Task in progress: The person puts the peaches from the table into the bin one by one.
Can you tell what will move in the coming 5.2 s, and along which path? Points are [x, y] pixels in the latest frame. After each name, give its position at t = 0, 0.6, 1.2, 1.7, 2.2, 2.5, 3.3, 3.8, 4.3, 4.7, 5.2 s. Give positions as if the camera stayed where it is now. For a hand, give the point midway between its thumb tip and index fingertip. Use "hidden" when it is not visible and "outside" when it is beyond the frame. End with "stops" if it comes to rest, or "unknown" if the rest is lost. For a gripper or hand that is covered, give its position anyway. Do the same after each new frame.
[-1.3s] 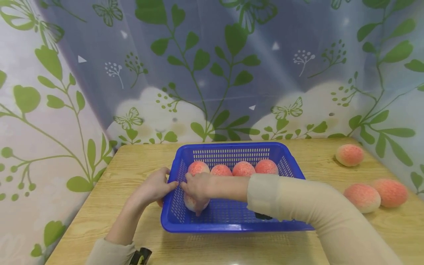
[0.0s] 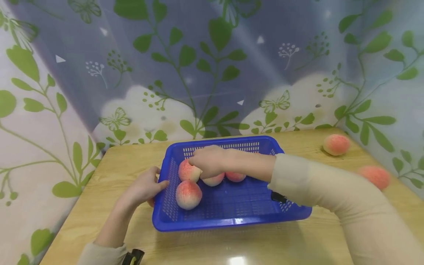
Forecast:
pink and cream peach: [347, 186] [347, 186] [347, 186] [347, 186] [347, 187] [346, 186] [343, 181] [339, 175] [327, 167] [317, 161] [293, 154]
right hand: [199, 169] [265, 142] [317, 149] [335, 170] [334, 178] [332, 177] [330, 175] [326, 167] [316, 163] [309, 156] [287, 149]

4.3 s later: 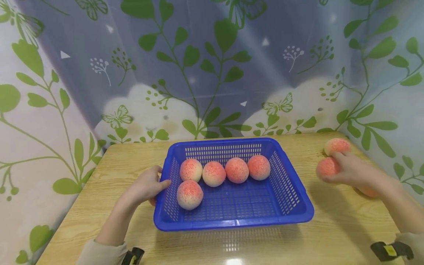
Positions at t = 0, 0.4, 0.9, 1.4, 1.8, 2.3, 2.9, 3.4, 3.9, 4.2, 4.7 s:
pink and cream peach: [330, 170] [321, 163] [298, 155] [282, 155] [273, 157] [257, 162] [242, 166] [228, 175] [221, 191] [219, 194] [217, 196]
right hand: [318, 166] [311, 159] [289, 151] [274, 152] [265, 153] [252, 159] [238, 162] [224, 173] [219, 190] [215, 191] [213, 193]

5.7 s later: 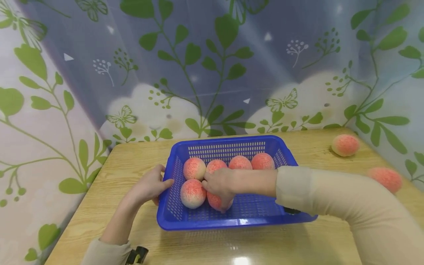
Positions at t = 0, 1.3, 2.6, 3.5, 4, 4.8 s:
pink and cream peach: [384, 180] [384, 180] [384, 180] hidden hidden [369, 167]
right hand: [215, 195] [243, 160] [344, 148] unknown

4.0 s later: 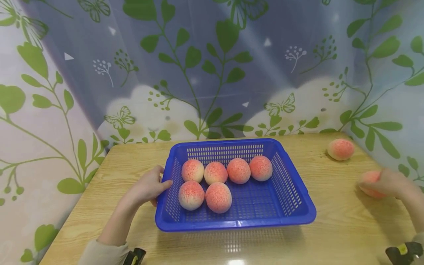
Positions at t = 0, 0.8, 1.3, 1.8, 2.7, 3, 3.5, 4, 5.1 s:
pink and cream peach: hidden [363, 170] [342, 155] [319, 151] [279, 156] [264, 166] [251, 179] [245, 186] [243, 194]

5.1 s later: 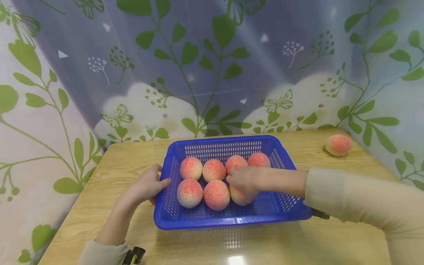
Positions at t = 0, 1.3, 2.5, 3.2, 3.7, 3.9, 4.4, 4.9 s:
right hand: [234, 186] [237, 187] [292, 134] [323, 127] [330, 130] [331, 132] [329, 136] [326, 141]

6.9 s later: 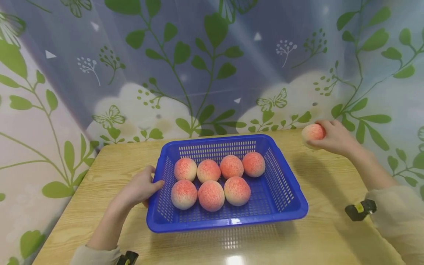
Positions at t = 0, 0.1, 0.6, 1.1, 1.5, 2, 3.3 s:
pink and cream peach: [314, 135] [312, 135] [301, 133] [287, 141] [272, 155] [265, 170] [262, 186]
right hand: [306, 132] [304, 131] [293, 131] [279, 139] [266, 153] [260, 167] [254, 181]

